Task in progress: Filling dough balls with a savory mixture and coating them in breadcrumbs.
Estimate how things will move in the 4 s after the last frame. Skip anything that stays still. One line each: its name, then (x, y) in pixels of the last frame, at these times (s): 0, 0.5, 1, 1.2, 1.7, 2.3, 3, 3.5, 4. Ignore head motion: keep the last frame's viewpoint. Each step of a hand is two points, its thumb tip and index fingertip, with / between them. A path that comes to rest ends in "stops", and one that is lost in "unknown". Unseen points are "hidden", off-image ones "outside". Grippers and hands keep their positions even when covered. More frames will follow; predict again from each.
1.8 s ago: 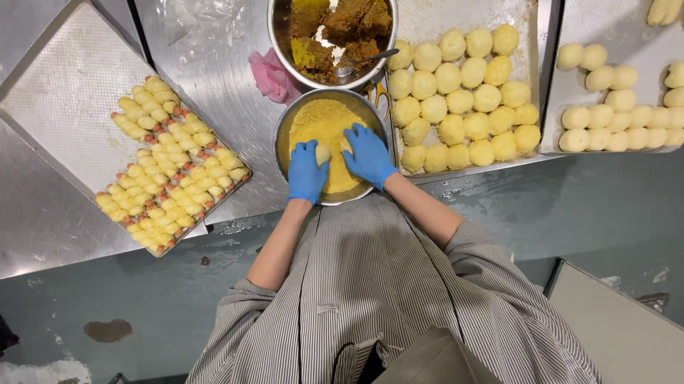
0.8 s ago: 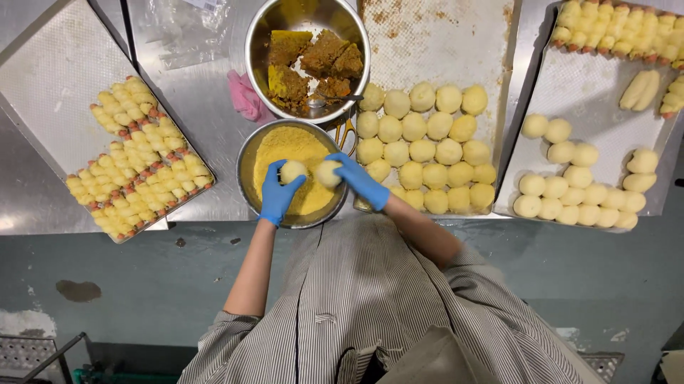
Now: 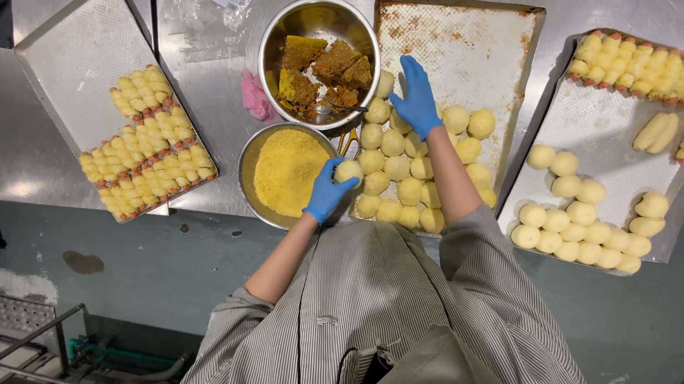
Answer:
crumb-coated dough ball: (347, 173) (417, 86) (381, 77) stops
steel bowl of yellow breadcrumbs: (291, 175) (291, 175) (291, 175) (291, 175) (286, 162) (208, 79) (148, 67) stops
left hand: (355, 182)/(343, 163) (406, 156)/(399, 131) (361, 145)/(383, 154) (376, 143)/(413, 156) (246, 157)/(231, 147) (212, 123)/(215, 123) (354, 209)/(391, 224) (415, 222)/(428, 219) (394, 203)/(405, 196)
right hand: (393, 101)/(401, 61) (405, 100)/(423, 66) (408, 133)/(424, 108) (395, 169)/(411, 146) (336, 197)/(339, 186) (335, 209)/(336, 194) (370, 241)/(391, 218) (604, 257)/(614, 249) (641, 210)/(676, 194)

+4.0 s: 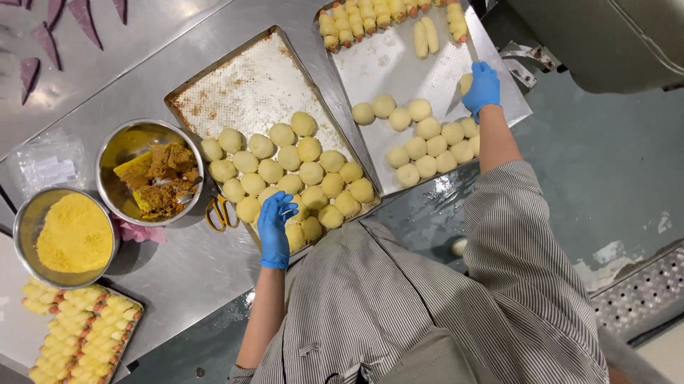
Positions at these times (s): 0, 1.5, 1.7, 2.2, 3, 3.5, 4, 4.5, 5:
plain pale dough piece: (470, 84) (199, 245) (198, 244) (191, 244) (195, 241) (195, 239) (196, 234) (195, 246) (197, 241)
left hand: (274, 203)/(283, 194) (196, 252)/(186, 248) (210, 264)/(202, 250) (205, 261)/(193, 243) (193, 256)/(177, 233) (201, 269)/(189, 245) (207, 271)/(201, 252) (202, 262)/(189, 245) (199, 249)/(190, 229)
right hand: (469, 88)/(473, 63) (201, 250)/(197, 231) (207, 263)/(195, 252) (203, 254)/(188, 243) (212, 243)/(188, 230) (213, 249)/(195, 235) (215, 263)/(209, 247) (203, 262)/(194, 239) (199, 246)/(180, 229)

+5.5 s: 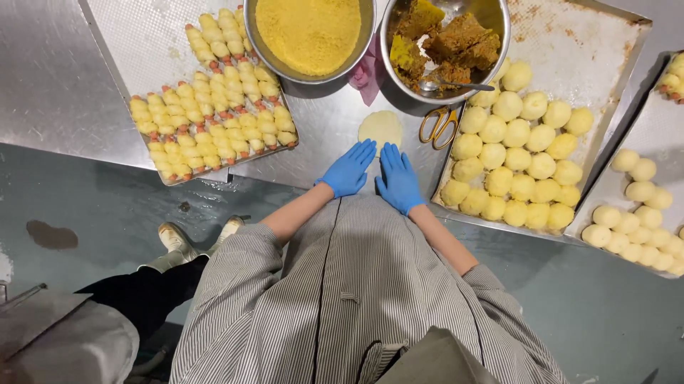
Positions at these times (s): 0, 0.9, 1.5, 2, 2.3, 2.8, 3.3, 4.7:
plain pale dough piece: (381, 132) (376, 132) (381, 130) (375, 136) (380, 139) (407, 128) (434, 144) (439, 184)
left hand: (368, 172)/(375, 147) (368, 138)/(374, 112) (378, 158)/(376, 145) (373, 126)/(372, 122) (383, 126)/(384, 105) (400, 120)/(418, 105) (424, 149)/(429, 134) (420, 154)/(423, 163)
right hand: (378, 172)/(383, 147) (378, 138)/(378, 113) (372, 178)/(380, 151) (388, 148)/(392, 129) (380, 147)/(381, 135) (434, 135)/(447, 109) (445, 138)/(441, 139) (460, 173)/(468, 170)

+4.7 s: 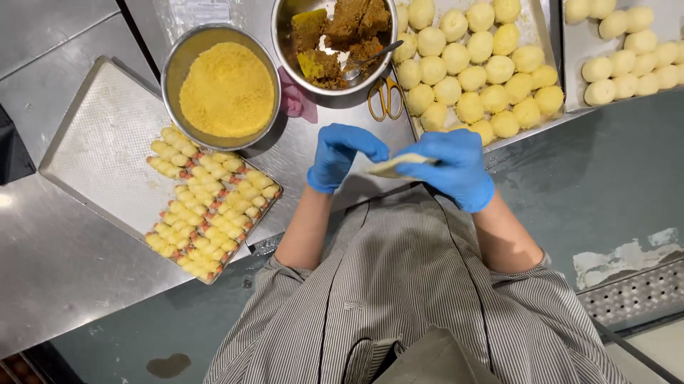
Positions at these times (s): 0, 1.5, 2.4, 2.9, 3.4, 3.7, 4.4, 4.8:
plain pale dough piece: (398, 164) (368, 133) (302, 142) (311, 135) (344, 111) (343, 113) (333, 84) (324, 97)
metal spoon: (371, 60) (371, 60) (371, 53) (361, 57) (365, 73) (370, 82) (318, 82) (306, 105)
scoop of brown savory filling: hidden hidden hidden hidden hidden (364, 86) (328, 88) (320, 101)
left hand: (366, 150)/(374, 154) (356, 150)/(372, 123) (287, 162)/(293, 136) (308, 154)/(307, 138) (331, 118)/(341, 100) (329, 121)/(338, 102) (308, 95)/(321, 72) (301, 107)/(313, 85)
right hand: (409, 144)/(416, 137) (371, 131)/(397, 83) (391, 37)/(385, 30) (384, 67)/(377, 59) (391, 85)/(383, 79) (390, 80)/(385, 76) (375, 99)/(356, 85) (366, 117)/(346, 105)

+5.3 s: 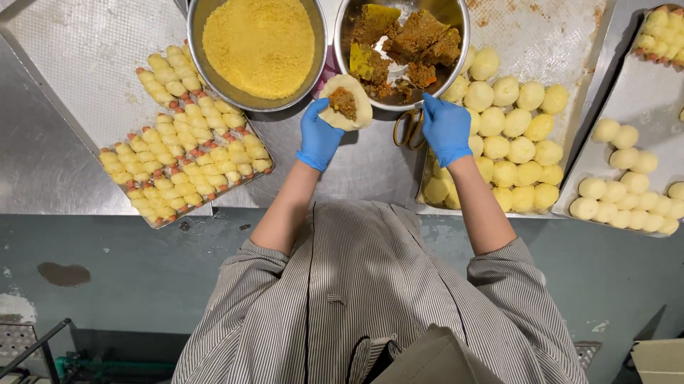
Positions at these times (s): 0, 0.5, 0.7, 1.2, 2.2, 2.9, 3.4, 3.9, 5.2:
plain pale dough piece: (345, 103) (331, 112) (329, 113) (359, 88) (348, 97) (368, 118) (376, 131) (375, 139) (386, 132)
metal spoon: (413, 89) (404, 90) (403, 97) (369, 91) (441, 71) stops
scoop of brown savory filling: (343, 102) (329, 111) (328, 112) (357, 93) (346, 95) (367, 116) (375, 129) (371, 150) hidden
left hand: (325, 102)/(336, 84) (311, 112)/(321, 98) (311, 110)/(322, 97) (332, 86)/(353, 71) (342, 96)/(341, 71) (371, 120)/(373, 88) (376, 131)/(382, 94) (372, 135)/(374, 95) (382, 125)/(384, 119)
right hand: (424, 107)/(423, 94) (409, 107)/(406, 99) (422, 99)/(416, 95) (395, 129)/(385, 108) (446, 86)/(458, 72) (390, 129)/(389, 115) (394, 133)/(405, 104) (390, 144)/(385, 131) (392, 144)/(390, 133)

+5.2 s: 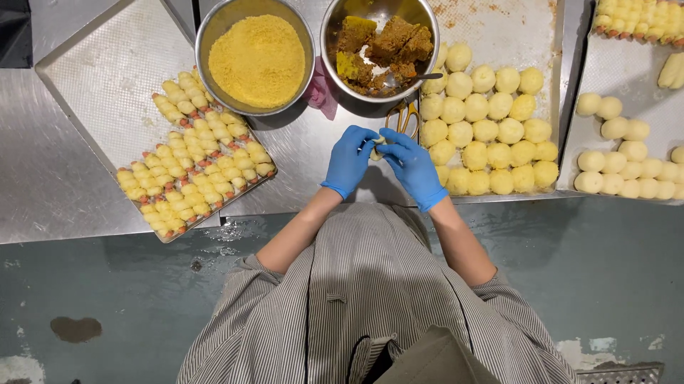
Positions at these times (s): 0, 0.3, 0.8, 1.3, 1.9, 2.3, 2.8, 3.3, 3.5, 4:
plain pale dough piece: (377, 147) (382, 146) (392, 155) (396, 151) (401, 146) (398, 145) (395, 138) (400, 124) (395, 117) (395, 111)
left hand: (373, 142)/(375, 136) (375, 143)/(372, 138) (387, 155)/(391, 144) (404, 157)/(419, 138) (405, 123)/(424, 118) (398, 108)/(413, 125) (381, 111)/(399, 112) (387, 104)/(402, 97) (379, 100)/(388, 88) (365, 97)/(388, 85)
right hand: (384, 157)/(381, 145) (393, 151)/(398, 126) (398, 155)/(404, 130) (405, 152)/(414, 135) (416, 144)/(413, 125) (411, 144)/(405, 122) (408, 148)/(392, 122) (413, 127)/(406, 107) (403, 127)/(396, 105) (409, 151)/(403, 117)

